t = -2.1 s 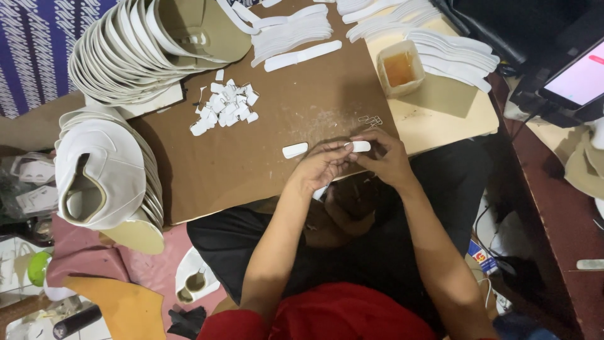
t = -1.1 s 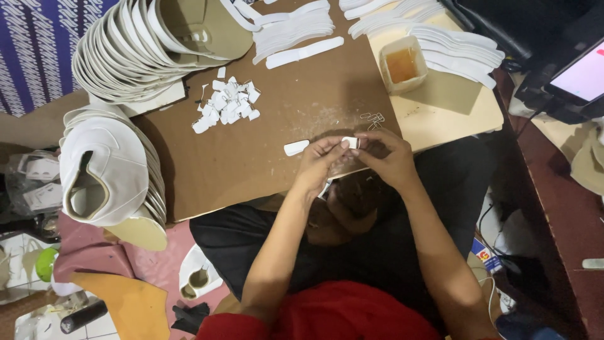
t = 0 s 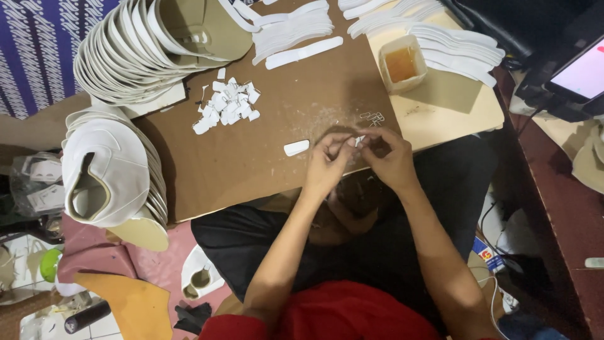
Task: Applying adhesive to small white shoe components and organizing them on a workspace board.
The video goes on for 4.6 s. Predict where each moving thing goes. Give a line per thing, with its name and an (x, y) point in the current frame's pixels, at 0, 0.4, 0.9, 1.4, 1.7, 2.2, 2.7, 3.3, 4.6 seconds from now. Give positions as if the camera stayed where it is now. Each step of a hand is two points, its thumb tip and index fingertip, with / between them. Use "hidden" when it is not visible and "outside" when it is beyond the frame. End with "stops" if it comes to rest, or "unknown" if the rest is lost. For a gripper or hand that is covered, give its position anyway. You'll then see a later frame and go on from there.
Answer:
left hand: (356, 141)/(356, 135) (352, 143)/(356, 141) (344, 140)/(352, 136) (350, 141)/(350, 138) (354, 145)/(357, 139) (354, 143)/(356, 139) (352, 143)/(356, 138) (368, 154)/(372, 135) (352, 147)/(349, 139)
right hand: (359, 147)/(357, 133) (363, 145)/(370, 129) (361, 143)/(362, 137) (365, 143)/(369, 133) (364, 143)/(365, 136) (364, 142)/(365, 134) (360, 146)/(361, 137) (360, 146)/(364, 145) (357, 141)/(362, 136)

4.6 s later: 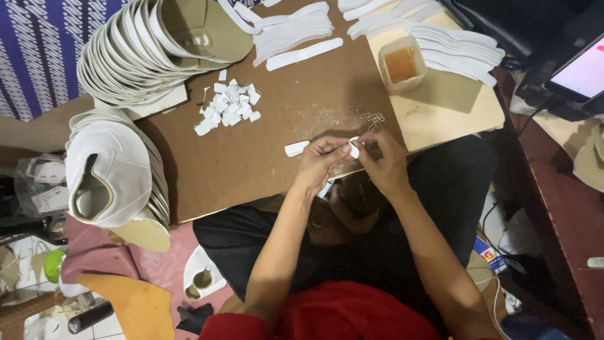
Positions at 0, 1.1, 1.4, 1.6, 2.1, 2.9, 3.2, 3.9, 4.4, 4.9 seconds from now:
folded white tab with metal loop: (354, 147) (352, 143) (352, 145) (352, 145) (356, 149) (354, 151) (355, 150) (347, 153) (345, 154) (336, 159)
left hand: (351, 148)/(348, 140) (346, 147)/(341, 143) (346, 145)/(338, 134) (346, 145)/(337, 133) (354, 151)/(345, 139) (341, 151)/(346, 152) (348, 153)/(350, 152) (341, 152)/(343, 155) (337, 155)/(340, 156) (328, 162)/(328, 161)
right hand: (357, 142)/(361, 137) (356, 147)/(363, 145) (357, 147)/(366, 147) (357, 147)/(366, 147) (354, 154)/(362, 122) (348, 153)/(356, 129) (350, 152)/(358, 125) (347, 152)/(352, 130) (342, 156)/(343, 148) (330, 164)/(335, 160)

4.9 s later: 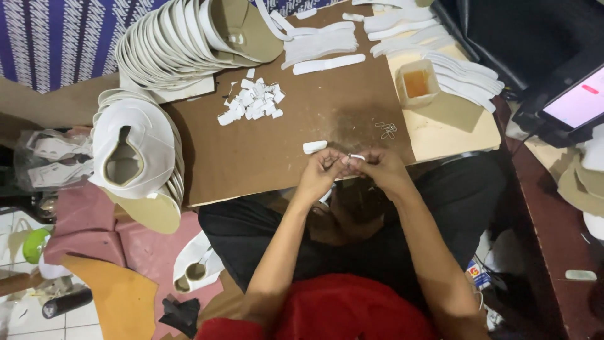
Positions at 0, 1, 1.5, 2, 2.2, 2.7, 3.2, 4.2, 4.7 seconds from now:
folded white tab with metal loop: (356, 157) (333, 159) (332, 162) (325, 165) (323, 161) (320, 157) (326, 158) (318, 156) (263, 113)
left hand: (348, 159)/(348, 159) (333, 158)/(335, 153) (321, 156)/(330, 157) (333, 167)/(329, 165) (335, 163)/(332, 162) (330, 162)/(327, 162) (330, 156)/(327, 154) (325, 156)/(324, 158) (272, 119)/(272, 117)
right hand: (351, 160)/(353, 159) (342, 183)/(336, 159) (342, 159)/(345, 158) (329, 168)/(335, 164) (330, 162)/(332, 160) (326, 158)/(331, 156) (331, 158)/(333, 159) (326, 160)/(328, 155) (337, 145)/(342, 145)

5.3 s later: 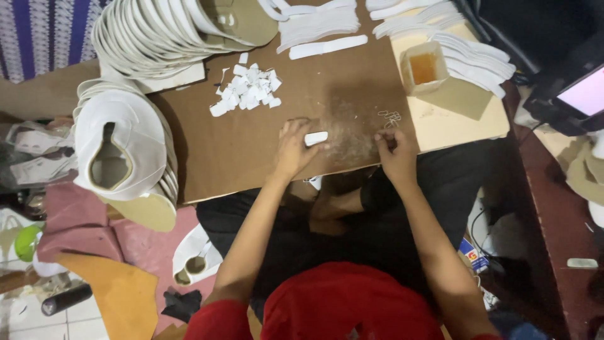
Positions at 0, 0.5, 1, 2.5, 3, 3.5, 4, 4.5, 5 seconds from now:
small flat white tab: (316, 138) (317, 137) (315, 139) (356, 137) (353, 143) stops
left hand: (328, 146)/(317, 125) (316, 143)/(315, 134) (313, 145)/(312, 134) (352, 146)/(354, 141) (351, 151)/(352, 144) (349, 150)/(352, 144) (329, 149)/(334, 154) (324, 152)/(330, 157) (343, 148)/(341, 144)
right hand: (374, 137)/(378, 134) (403, 94)/(429, 71) (424, 64)/(429, 67) (435, 95)/(446, 104) (370, 158)/(363, 142) (364, 155)/(368, 139) (353, 166)/(348, 142) (346, 169)/(348, 149) (361, 155)/(365, 135)

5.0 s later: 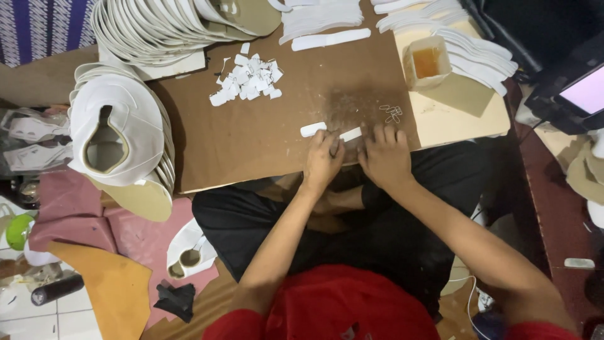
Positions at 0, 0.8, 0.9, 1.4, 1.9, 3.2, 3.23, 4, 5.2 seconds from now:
small flat white tab: (350, 135) (352, 135) (353, 134) (353, 128) (301, 73) stops
small flat white tab: (313, 129) (313, 129) (313, 129) (313, 129) (313, 129) (313, 129) (313, 129) (317, 130) (359, 141)
left hand: (341, 141)/(339, 137) (343, 141)/(338, 136) (344, 141)/(341, 137) (345, 125)/(344, 123) (301, 62)/(301, 61) (307, 81)/(291, 69) (308, 81)/(291, 69) (320, 136)/(318, 121) (357, 149)/(356, 140)
right hand: (359, 148)/(364, 128) (381, 136)/(388, 135) (380, 137)/(388, 138) (382, 137)/(390, 129) (384, 135)/(392, 127) (385, 135)/(395, 125) (387, 132)/(397, 124) (427, 55)/(437, 57) (369, 155)/(363, 137)

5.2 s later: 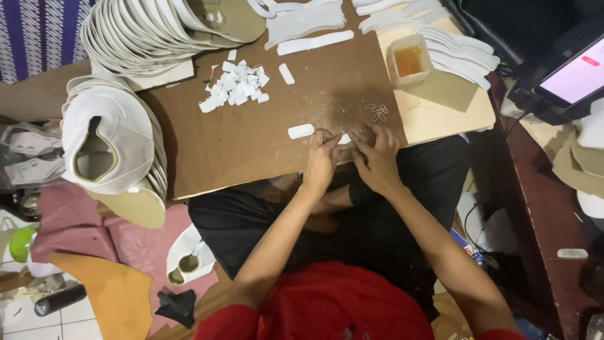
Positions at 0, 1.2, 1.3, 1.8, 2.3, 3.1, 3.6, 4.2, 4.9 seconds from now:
left hand: (344, 147)/(342, 138) (333, 159)/(321, 147) (333, 158)/(321, 146) (331, 158)/(319, 144) (333, 152)/(330, 144) (333, 150)/(327, 145) (332, 149)/(324, 142) (333, 150)/(330, 146) (339, 131)/(342, 129)
right hand: (355, 152)/(348, 135) (341, 160)/(338, 138) (338, 165)/(333, 142) (345, 164)/(336, 145) (356, 153)/(354, 142) (373, 138)/(379, 133) stops

